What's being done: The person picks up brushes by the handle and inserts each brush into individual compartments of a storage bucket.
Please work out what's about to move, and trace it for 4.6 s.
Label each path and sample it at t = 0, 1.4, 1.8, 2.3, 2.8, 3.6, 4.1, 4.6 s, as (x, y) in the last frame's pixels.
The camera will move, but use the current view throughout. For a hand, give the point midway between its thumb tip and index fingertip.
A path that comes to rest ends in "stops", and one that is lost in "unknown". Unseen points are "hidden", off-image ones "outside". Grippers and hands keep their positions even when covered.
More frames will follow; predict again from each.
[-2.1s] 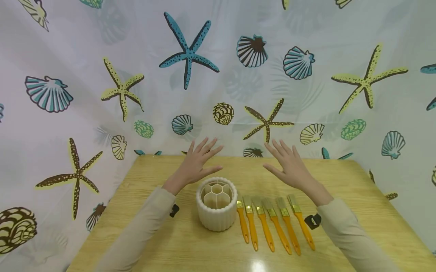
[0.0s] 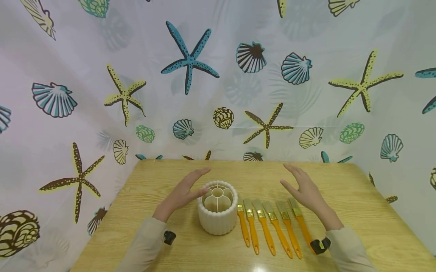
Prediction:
left hand: (211, 177) (210, 189) (209, 191) stops
right hand: (281, 171) (291, 185) (293, 192) (295, 199) (296, 205) (296, 209) stops

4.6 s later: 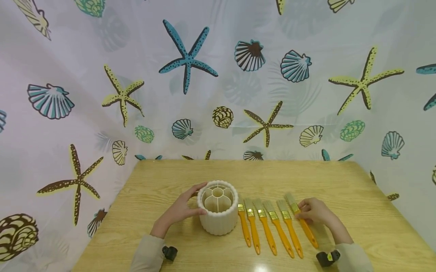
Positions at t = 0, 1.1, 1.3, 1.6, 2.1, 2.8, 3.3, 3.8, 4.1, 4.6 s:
orange-handled paintbrush: (301, 219) (287, 200) (284, 195) (280, 191) (276, 188) (271, 185) (266, 183) (263, 181) (261, 180) (257, 177)
right hand: (294, 209) (281, 188) (279, 185) (276, 182) (273, 179) (268, 176) (265, 175) (262, 174) (260, 173) (256, 170)

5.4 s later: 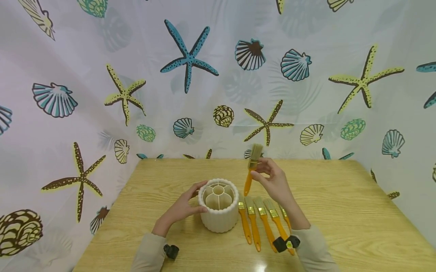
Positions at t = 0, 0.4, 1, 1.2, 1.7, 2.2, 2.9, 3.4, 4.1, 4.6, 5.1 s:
orange-handled paintbrush: (251, 172) (248, 171) (244, 170) (242, 171) (238, 174) (236, 177) (234, 181) (233, 184) (231, 188) (230, 190) (229, 192)
right hand: (252, 166) (250, 165) (245, 166) (244, 166) (240, 168) (238, 170) (236, 174) (235, 176) stops

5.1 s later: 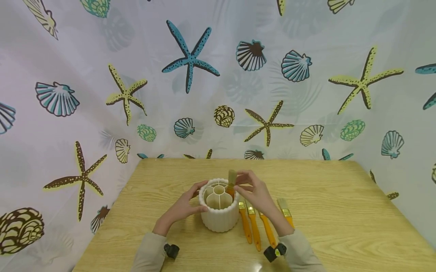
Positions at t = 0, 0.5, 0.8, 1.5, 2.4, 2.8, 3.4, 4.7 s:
right hand: (236, 178) (244, 177) (248, 177) (256, 178) (264, 179) (267, 180) (270, 181) (281, 192)

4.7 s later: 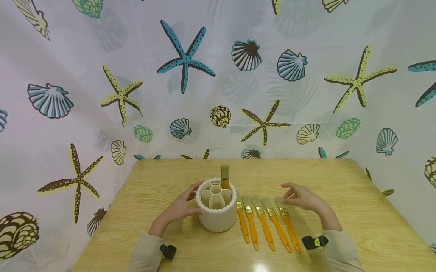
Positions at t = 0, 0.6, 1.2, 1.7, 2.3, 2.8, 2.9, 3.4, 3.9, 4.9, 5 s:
orange-handled paintbrush: (288, 224) (288, 224) (288, 223) (288, 224) (289, 221) (288, 220) (288, 220) (287, 212) (284, 207) (275, 197) (275, 196)
right hand: (278, 191) (282, 199) (283, 207) (282, 207) (283, 209) (283, 211) (283, 210) (282, 202) (278, 196) (271, 185) (271, 184)

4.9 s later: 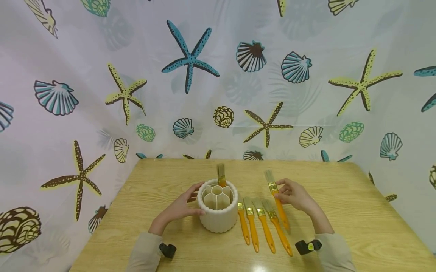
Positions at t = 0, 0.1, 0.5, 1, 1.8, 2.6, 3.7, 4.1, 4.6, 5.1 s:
orange-handled paintbrush: (277, 199) (277, 198) (273, 194) (267, 187) (259, 179) (251, 174) (244, 168) (240, 169) (237, 176) (234, 181)
right hand: (273, 187) (272, 186) (270, 183) (265, 177) (259, 171) (252, 166) (247, 162) (243, 163) (240, 166) (237, 171)

